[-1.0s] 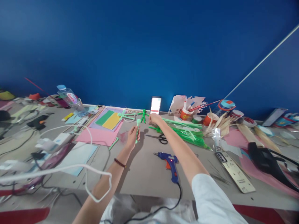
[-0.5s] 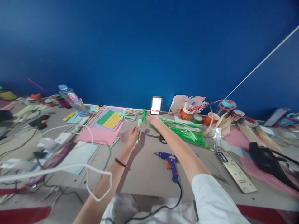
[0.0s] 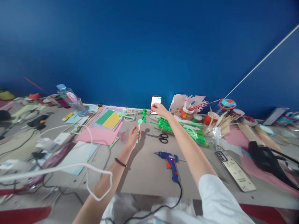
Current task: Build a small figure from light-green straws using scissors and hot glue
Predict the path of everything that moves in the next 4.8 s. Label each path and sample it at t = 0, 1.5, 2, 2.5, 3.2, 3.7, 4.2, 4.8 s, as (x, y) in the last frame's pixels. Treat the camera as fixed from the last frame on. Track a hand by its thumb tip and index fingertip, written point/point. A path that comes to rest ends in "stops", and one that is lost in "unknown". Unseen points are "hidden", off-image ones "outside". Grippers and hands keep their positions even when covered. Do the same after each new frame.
light-green craft figure with round head: (140, 126) (140, 126) (139, 126) (148, 124) (180, 138) (178, 128) (187, 145) (191, 155)
clear bag of green craft stems: (187, 133) (189, 131) (195, 122) (192, 121) stops
left hand: (140, 126)/(141, 128) (140, 127)/(141, 128) (142, 127)/(140, 130) (154, 130)/(152, 131) (172, 137)/(175, 136) (175, 131)/(172, 130) (179, 141)/(180, 143) (187, 148)/(190, 150)
right hand: (152, 108)/(151, 109) (165, 128)/(163, 116) (182, 110)/(183, 98) (181, 111)/(183, 99) (178, 112)/(181, 99) (179, 111)/(181, 99) (178, 113)/(180, 101) (177, 113)/(179, 102)

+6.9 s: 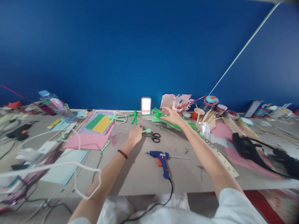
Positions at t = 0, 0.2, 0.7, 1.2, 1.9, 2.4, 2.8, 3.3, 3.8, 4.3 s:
light-green craft figure with round head: (146, 131) (146, 132) (139, 131) (131, 137) (116, 190) (112, 205) (109, 195) (127, 147) (146, 132) (146, 135)
clear bag of green craft stems: (178, 122) (177, 122) (178, 122) (178, 125) (174, 129) stops
thin metal wire: hidden hidden hidden hidden (118, 167) (115, 178) (123, 168) (137, 151) (150, 135) (148, 136)
left hand: (139, 132)/(144, 127) (139, 132)/(145, 127) (134, 132)/(139, 129) (124, 139)/(129, 134) (107, 194)/(108, 182) (95, 212)/(107, 199) (102, 194)/(105, 188) (131, 148)/(129, 143) (145, 136)/(147, 134) (147, 139)/(148, 135)
right hand: (161, 118)/(161, 108) (161, 118)/(161, 108) (161, 118)/(161, 108) (158, 121)/(158, 111) (125, 176)/(122, 165) (125, 179)/(122, 170) (136, 144)/(135, 136) (150, 138)/(148, 140) (154, 135)/(152, 136) (151, 136)/(150, 137)

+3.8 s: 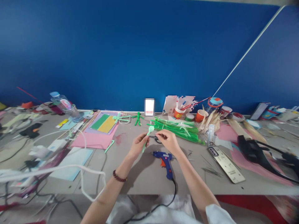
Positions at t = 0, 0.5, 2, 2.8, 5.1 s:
light-green craft figure with round head: (149, 133) (150, 135) (149, 138) (145, 138) (140, 136)
left hand: (149, 137)/(150, 134) (150, 139)/(151, 136) (149, 137)/(149, 138) (146, 137)/(145, 138) (141, 133)/(140, 137)
right hand: (157, 135)/(155, 136) (155, 137)/(153, 137) (153, 138)/(151, 139) (154, 138)/(151, 140) (141, 146)/(133, 138)

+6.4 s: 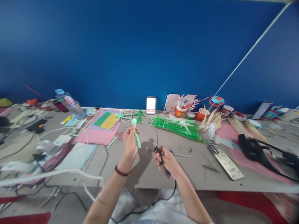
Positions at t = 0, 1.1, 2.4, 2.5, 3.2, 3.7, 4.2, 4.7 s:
light-green craft figure with round head: (135, 129) (144, 136) (144, 137) (144, 137) (141, 136) (143, 137) stops
left hand: (135, 126)/(135, 129) (144, 134)/(144, 137) (144, 136)/(144, 138) (145, 136)/(144, 138) (141, 134)/(141, 137) (143, 136)/(143, 139) (144, 136)/(143, 137) (144, 136)/(144, 136)

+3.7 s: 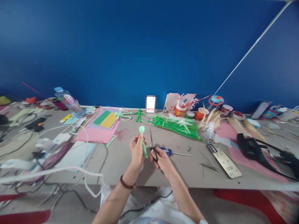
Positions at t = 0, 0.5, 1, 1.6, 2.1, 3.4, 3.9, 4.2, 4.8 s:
light-green craft figure with round head: (143, 136) (143, 136) (143, 136) (143, 136) (143, 136) (143, 136) (144, 131) (143, 124) (142, 124)
black scissors: (152, 147) (153, 146) (152, 147) (152, 147) (153, 147) (154, 147) (155, 141) (154, 133) (153, 131)
thin metal wire: (140, 135) (140, 134) (140, 134) (140, 134) (140, 134) (140, 135) (142, 130) (141, 123) (141, 123)
left hand: (143, 135)/(142, 138) (143, 134)/(143, 136) (143, 135)/(143, 135) (143, 135)/(143, 136) (143, 135)/(143, 136) (143, 135)/(143, 137) (144, 130)/(144, 132) (144, 123)/(144, 125) (143, 122)/(143, 126)
right hand: (151, 149)/(153, 155) (151, 149)/(154, 154) (151, 150)/(153, 154) (150, 150)/(153, 155) (150, 150)/(152, 155) (152, 149)/(154, 154) (153, 143)/(155, 149) (152, 134)/(154, 141) (152, 132)/(153, 138)

